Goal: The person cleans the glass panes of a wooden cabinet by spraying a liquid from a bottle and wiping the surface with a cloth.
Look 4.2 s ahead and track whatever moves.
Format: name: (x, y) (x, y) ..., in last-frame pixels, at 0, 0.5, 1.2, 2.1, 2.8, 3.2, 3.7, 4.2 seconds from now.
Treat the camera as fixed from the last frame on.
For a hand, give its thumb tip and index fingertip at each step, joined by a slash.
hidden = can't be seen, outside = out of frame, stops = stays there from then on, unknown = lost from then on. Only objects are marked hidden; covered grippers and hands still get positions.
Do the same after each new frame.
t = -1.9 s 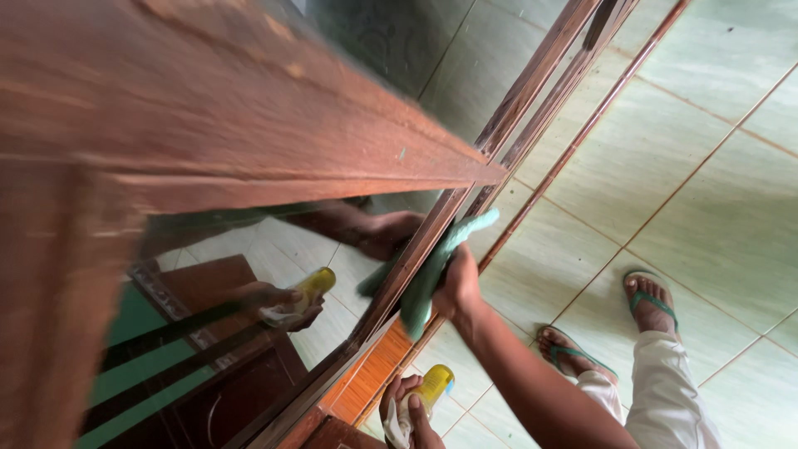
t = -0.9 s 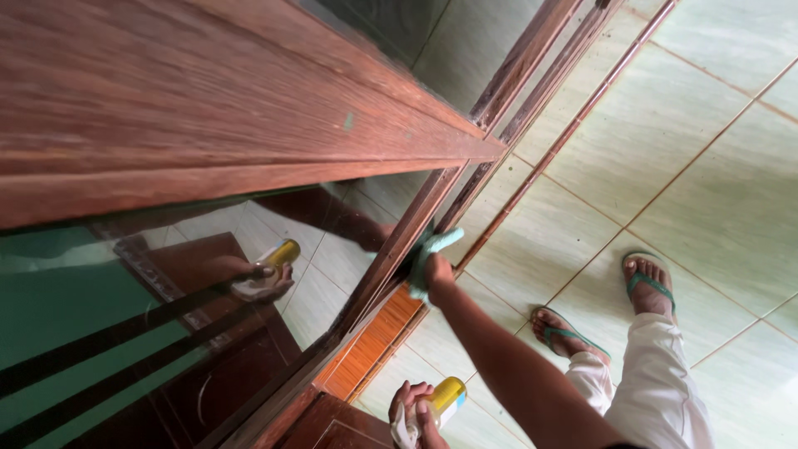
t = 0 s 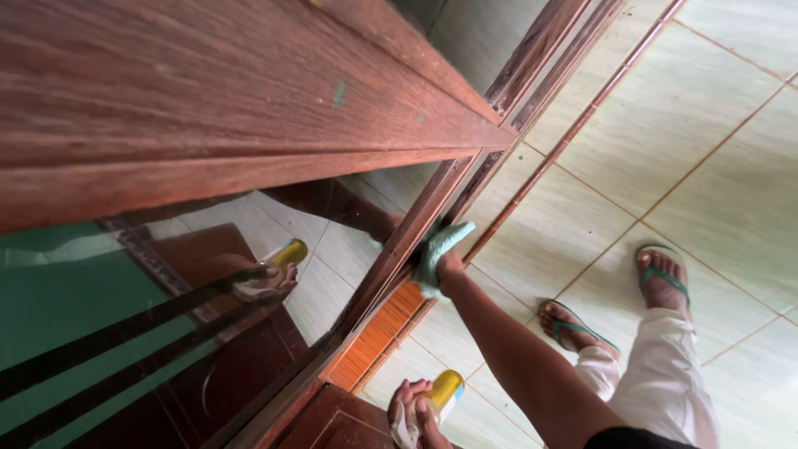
green cloth: (435, 252) (422, 259) (454, 210) (458, 187) (769, 303) (773, 336) outside outside
yellow spray bottle: (436, 399) (422, 368) (424, 370) (439, 390) (511, 403) (546, 397) (576, 364) (563, 346)
left hand: (420, 404)/(404, 390) (410, 367)/(396, 349) (413, 367)/(401, 349) (430, 383)/(419, 366) (500, 383)/(482, 366) (534, 368)/(514, 351) (539, 326)/(523, 315) (529, 308)/(517, 299)
right hand: (438, 238)/(422, 246) (431, 227)/(428, 220) (465, 197)/(437, 191) (450, 202)/(453, 184) outside/(770, 264) outside/(772, 279) outside outside

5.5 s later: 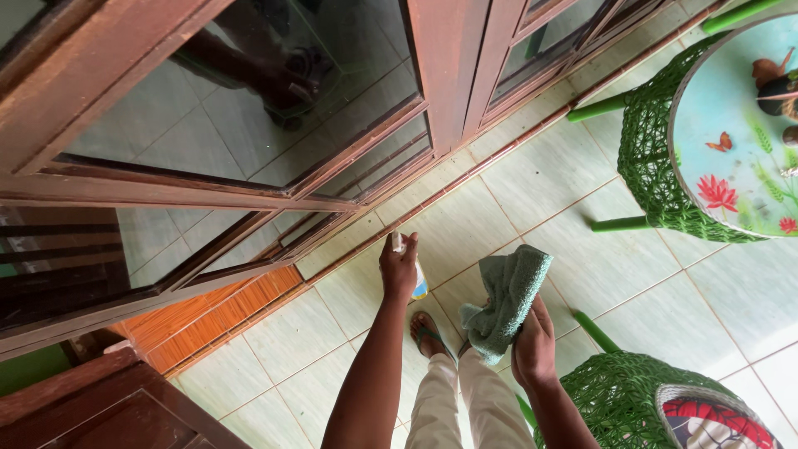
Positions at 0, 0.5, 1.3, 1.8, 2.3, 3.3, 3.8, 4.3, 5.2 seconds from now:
green cloth: (506, 299) (507, 307) (507, 305) (505, 303) (490, 302) (394, 146) (316, 160) (342, 143) (473, 207)
yellow spray bottle: (413, 272) (419, 264) (417, 263) (406, 283) (387, 286) (325, 269) (283, 266) (282, 270) (402, 231)
left hand: (416, 235)/(410, 242) (425, 230)/(414, 225) (421, 228)/(412, 229) (404, 247)/(398, 247) (383, 252)/(377, 256) (328, 250)/(323, 239) (277, 250)/(271, 238) (275, 253)/(270, 241) (425, 230)/(410, 181)
right hand: (521, 302)/(509, 280) (521, 307)/(509, 286) (523, 308)/(508, 287) (519, 306)/(507, 284) (504, 303)/(492, 282) (402, 146)/(409, 125) (309, 165)/(314, 149) (329, 139)/(342, 127) (541, 184)/(465, 150)

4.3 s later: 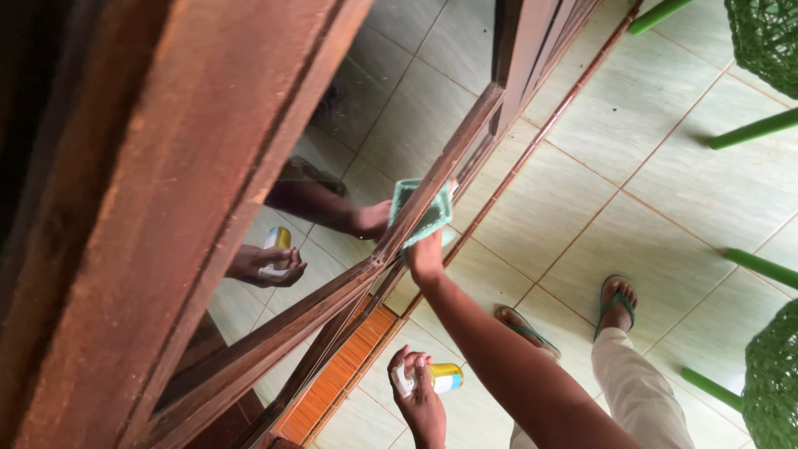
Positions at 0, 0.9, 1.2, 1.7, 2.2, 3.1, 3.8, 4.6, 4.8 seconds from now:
green cloth: (429, 215) (679, 242) (602, 259) (609, 257) (492, 138) (475, 175) (423, 241) (409, 267) (422, 255)
yellow spray bottle: (435, 377) (592, 310) (585, 318) (516, 349) (485, 385) (447, 404) (447, 384) stops
left hand: (420, 362)/(407, 349) (617, 293)/(567, 244) (590, 267)/(569, 264) (498, 300)/(477, 285) (469, 346)/(461, 332) (439, 374)/(429, 361) (436, 365)/(430, 350) stops
right hand: (413, 217)/(420, 198) (765, 166)/(630, 176) (704, 223)/(613, 231) (617, 316)/(603, 299) (497, 143)/(492, 130) (492, 155)/(476, 152) (440, 219)/(429, 215) (423, 262)/(431, 238) (428, 235)/(446, 210)

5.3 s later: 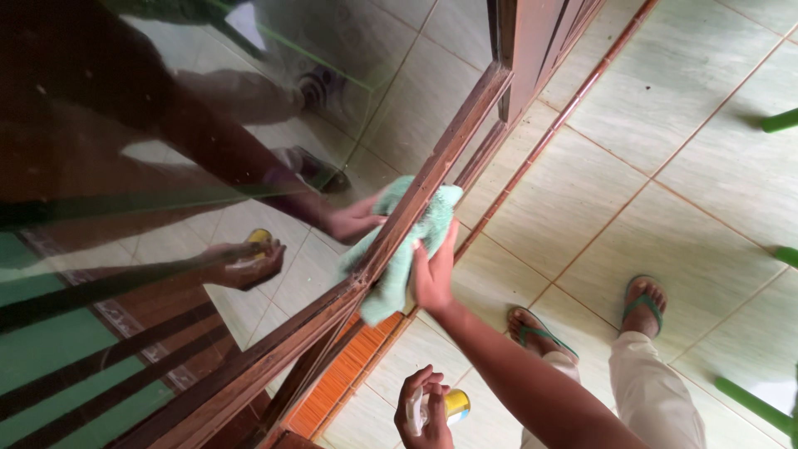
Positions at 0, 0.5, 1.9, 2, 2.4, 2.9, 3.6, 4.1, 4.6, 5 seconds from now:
green cloth: (409, 252) (435, 241) (433, 221) (446, 222) (429, 228) (441, 210) (476, 177) (475, 154) (423, 236) (413, 245)
yellow spray bottle: (446, 408) (451, 415) (427, 382) (433, 387) (432, 380) (432, 380) (436, 383) (439, 383) (441, 395) (472, 397)
left hand: (438, 389)/(430, 370) (437, 396)/(430, 377) (421, 364)/(406, 338) (425, 366)/(410, 340) (426, 360)/(411, 336) (428, 362)/(412, 338) (431, 365)/(413, 340) (431, 367)/(416, 342) (431, 372)/(419, 349) (462, 370)/(446, 347)
right hand: (423, 239)/(441, 206) (457, 207)/(424, 205) (444, 203)/(465, 172) (449, 194)/(465, 169) (436, 223)/(450, 189) (440, 231)/(432, 215) (479, 170)/(475, 152) (461, 175)/(462, 151) (438, 214)/(427, 218) (450, 216)/(434, 224)

